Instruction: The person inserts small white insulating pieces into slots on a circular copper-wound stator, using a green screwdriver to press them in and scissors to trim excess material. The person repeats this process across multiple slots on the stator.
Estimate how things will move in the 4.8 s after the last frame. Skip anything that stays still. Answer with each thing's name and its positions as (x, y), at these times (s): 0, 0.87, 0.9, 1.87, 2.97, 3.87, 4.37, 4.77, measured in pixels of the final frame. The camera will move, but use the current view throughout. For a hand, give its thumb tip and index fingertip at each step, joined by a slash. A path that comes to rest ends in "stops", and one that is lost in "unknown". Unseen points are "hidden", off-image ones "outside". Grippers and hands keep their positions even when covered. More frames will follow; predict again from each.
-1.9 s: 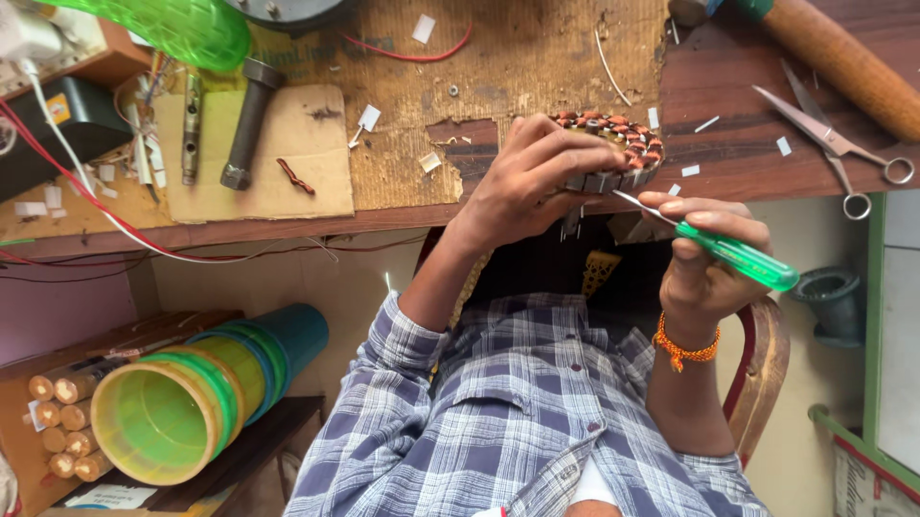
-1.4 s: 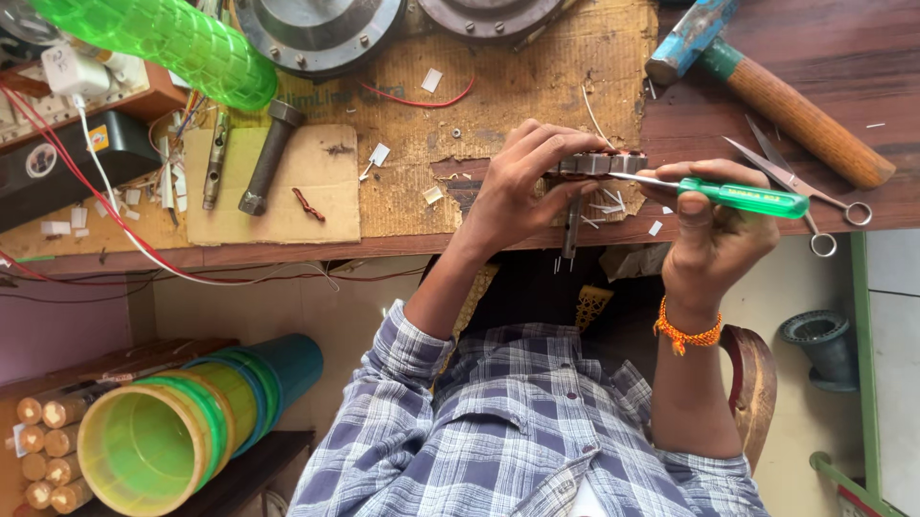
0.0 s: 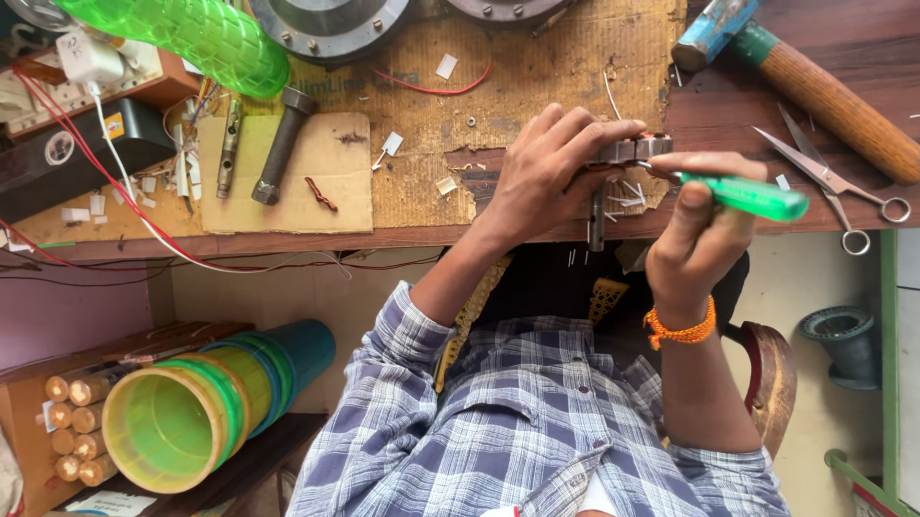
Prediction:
copper-wound stator: (621, 151) (608, 155) (605, 152) (612, 174) (624, 176) (636, 172) (632, 159) (629, 151)
green-handled screwdriver: (719, 188) (907, 246) (904, 250) (645, 257) (689, 239) (752, 211) (716, 204) (709, 185)
left hand: (618, 172)/(636, 118) (605, 175)/(619, 130) (598, 173)/(614, 128) (602, 210)/(625, 168) (625, 211)/(652, 176) (613, 212)/(634, 176) (612, 205)/(633, 153) (608, 200)/(626, 158)
right hand: (688, 185)/(683, 168) (883, 236)/(905, 213) (876, 245)/(915, 221) (631, 259)/(640, 232) (659, 232)/(666, 214) (733, 220)/(732, 186) (698, 215)/(702, 182) (699, 195)/(694, 159)

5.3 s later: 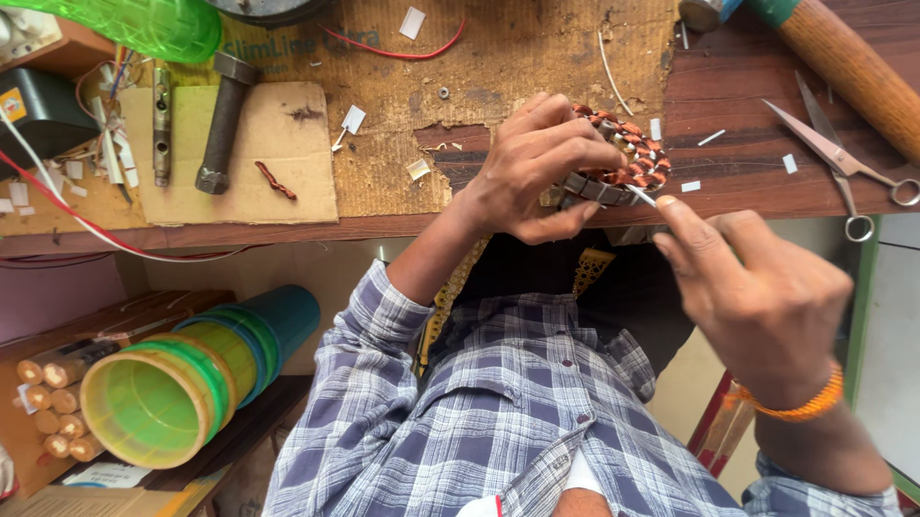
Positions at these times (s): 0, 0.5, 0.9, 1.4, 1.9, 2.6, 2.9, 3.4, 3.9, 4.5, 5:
copper-wound stator: (611, 155) (608, 164) (610, 161) (604, 156) (607, 158) (608, 149) (615, 148) (614, 158) (600, 117) (598, 124) (600, 110)
green-handled screwdriver: (683, 224) (682, 226) (678, 224) (696, 192) (696, 192) (682, 164) (680, 211) (684, 289) (650, 292) (796, 265) (712, 163)
left hand: (593, 204)/(614, 158) (591, 210)/(617, 168) (597, 208)/(637, 173) (586, 203)/(628, 170) (589, 209)/(615, 161) (591, 213)/(614, 165) (593, 212)/(613, 158) (589, 211)/(614, 154) (579, 161)/(611, 113) (590, 168)/(601, 123) (592, 170)/(606, 115)
right hand: (665, 236)/(668, 195) (680, 243)/(668, 205) (674, 253)/(673, 209) (694, 212)/(683, 164) (707, 218)/(675, 178) (703, 199)/(643, 161) (666, 219)/(646, 191) (669, 289)/(667, 264) (660, 280)/(642, 279) (809, 284)/(788, 260) (698, 170)/(706, 143)

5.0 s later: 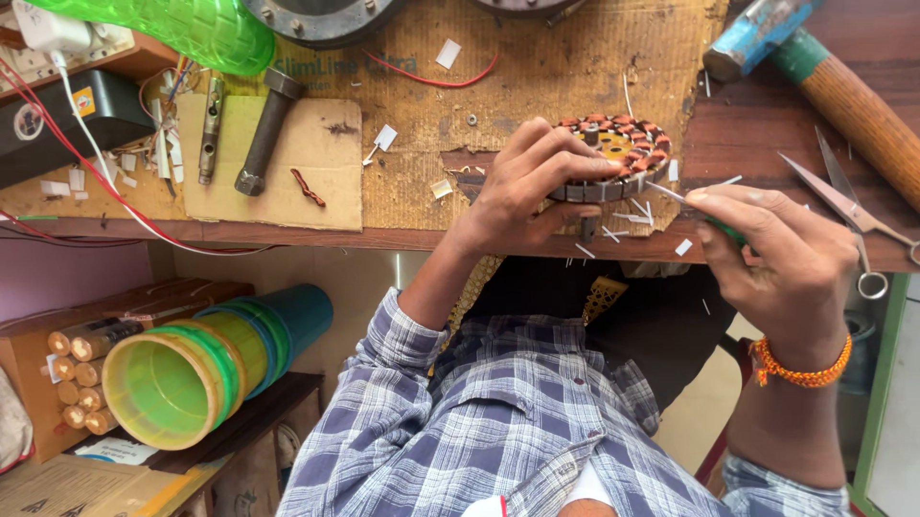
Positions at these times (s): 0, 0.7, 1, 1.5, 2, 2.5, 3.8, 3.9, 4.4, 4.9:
copper-wound stator: (608, 157) (614, 142) (616, 138) (622, 140) (622, 146) (629, 138) (626, 136) (628, 138) (624, 146) (625, 147)
green-handled screwdriver: (712, 217) (701, 179) (703, 176) (699, 172) (714, 192) (714, 181) (711, 181) (710, 186) (708, 182) (723, 172)
left hand: (598, 211)/(613, 163) (601, 207)/(623, 153) (603, 206)/(624, 152) (608, 205)/(628, 154) (610, 209)/(631, 159) (614, 206)/(638, 156) (610, 202)/(640, 153) (613, 201)/(643, 153) (616, 207)/(638, 157) (622, 205)/(650, 156)
right hand: (698, 221)/(706, 197) (691, 198)/(680, 163) (691, 198)/(676, 163) (707, 205)/(681, 166) (707, 214)/(686, 175) (730, 203)/(689, 173) (710, 201)/(668, 158) (711, 207)/(669, 160) (706, 207)/(670, 163) (739, 191)/(681, 160)

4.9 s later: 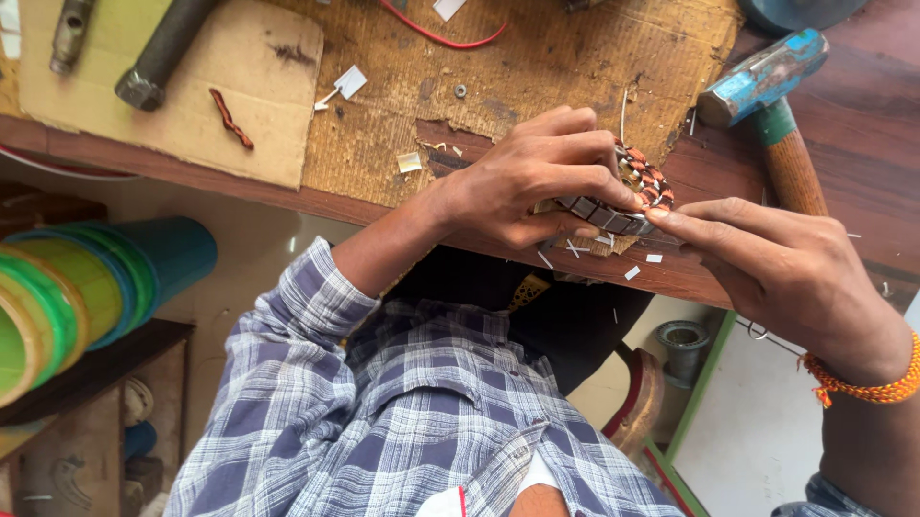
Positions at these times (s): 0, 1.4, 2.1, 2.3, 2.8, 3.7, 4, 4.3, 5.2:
copper-wound stator: (611, 187) (587, 212) (578, 232) (583, 221) (576, 223) (572, 210) (573, 196) (580, 194) (580, 196)
green-handled screwdriver: (690, 234) (589, 357) (648, 404) (651, 412) (692, 382) (713, 311) (709, 291) (701, 280) (695, 282)
left hand: (593, 243)/(635, 205) (570, 231)/(604, 197) (562, 266)/(587, 221) (567, 261)/(586, 215) (571, 260)/(576, 206) (572, 254)/(576, 202) (577, 241)/(573, 197) stops
right hand: (696, 253)/(658, 214) (588, 352)/(584, 335) (629, 415)/(666, 395) (661, 425)/(642, 393) (700, 404)/(680, 353) (708, 333)/(717, 283) (704, 310)/(740, 253) (691, 298)/(738, 233) (668, 290)/(707, 234)

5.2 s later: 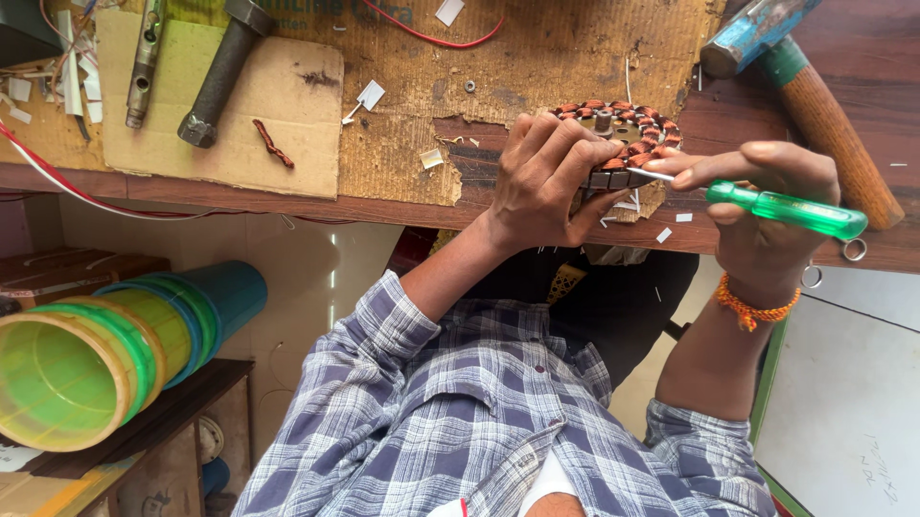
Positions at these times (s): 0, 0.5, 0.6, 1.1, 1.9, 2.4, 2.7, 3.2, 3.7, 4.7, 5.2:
copper-wound stator: (615, 144) (614, 146) (612, 145) (615, 146) (617, 147) (616, 154) (615, 158) (615, 163) (616, 169) (626, 115) (635, 115)
green-handled screwdriver: (747, 198) (743, 147) (747, 155) (757, 181) (724, 219) (738, 225) (854, 262) (795, 248) (792, 231) (757, 194) (769, 197)
left hand: (626, 190)/(614, 145) (623, 192)/(614, 147) (623, 193)/(614, 146) (619, 190)/(612, 148) (621, 190)/(612, 148) (626, 197)/(616, 157) (616, 198)/(613, 168) (617, 198)/(616, 158) (603, 210)/(608, 148) (577, 200)/(610, 151) (591, 196)/(616, 125)
right hand: (721, 211)/(752, 148) (716, 175)/(733, 111) (727, 175)/(749, 100) (737, 204)/(764, 123) (703, 228)/(731, 180) (730, 245)/(743, 192) (866, 280)/(860, 232) (795, 264)/(788, 213) (787, 251)/(776, 192) (787, 203)/(739, 194) (799, 201)/(763, 179)

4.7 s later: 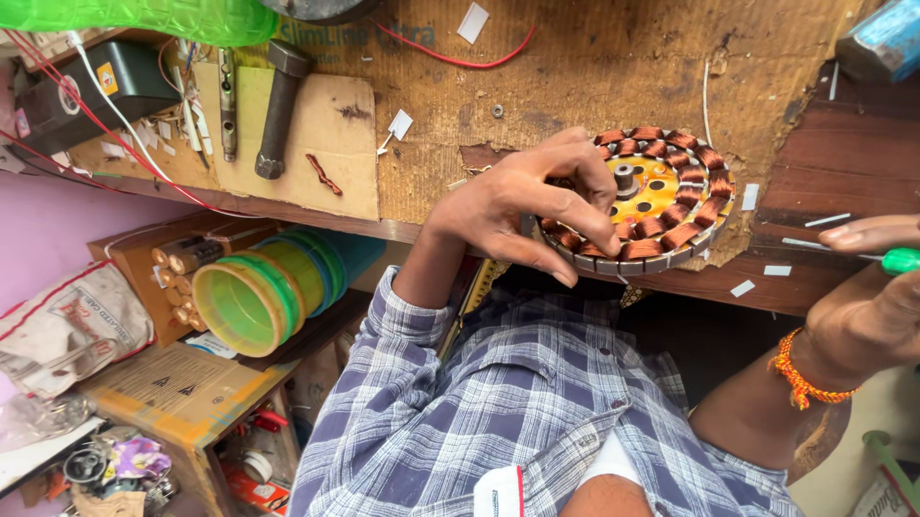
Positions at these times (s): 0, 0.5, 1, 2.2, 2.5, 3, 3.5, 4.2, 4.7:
copper-wound stator: (637, 198) (635, 212) (639, 206) (580, 247) (613, 238) (648, 263) (659, 310) (639, 301) (649, 304)
green-handled screwdriver: (894, 260) (904, 275) (894, 271) (697, 309) (612, 324) (849, 407) (838, 476) (801, 450) (804, 434)
left hand: (564, 295)/(606, 246) (570, 302)/(610, 222) (569, 296)/(615, 245) (485, 304)/(466, 186) (588, 297)/(519, 168) (650, 254)/(637, 226) (662, 325)/(710, 296) (661, 334)/(681, 305) (662, 330)/(681, 302)
right hand: outside/(873, 250) outside/(911, 241) outside/(894, 245) (664, 276)/(668, 258) (595, 323)/(605, 289) (852, 414)/(865, 386) (811, 508)/(881, 441) (749, 448)/(864, 386) (757, 425)/(857, 370)

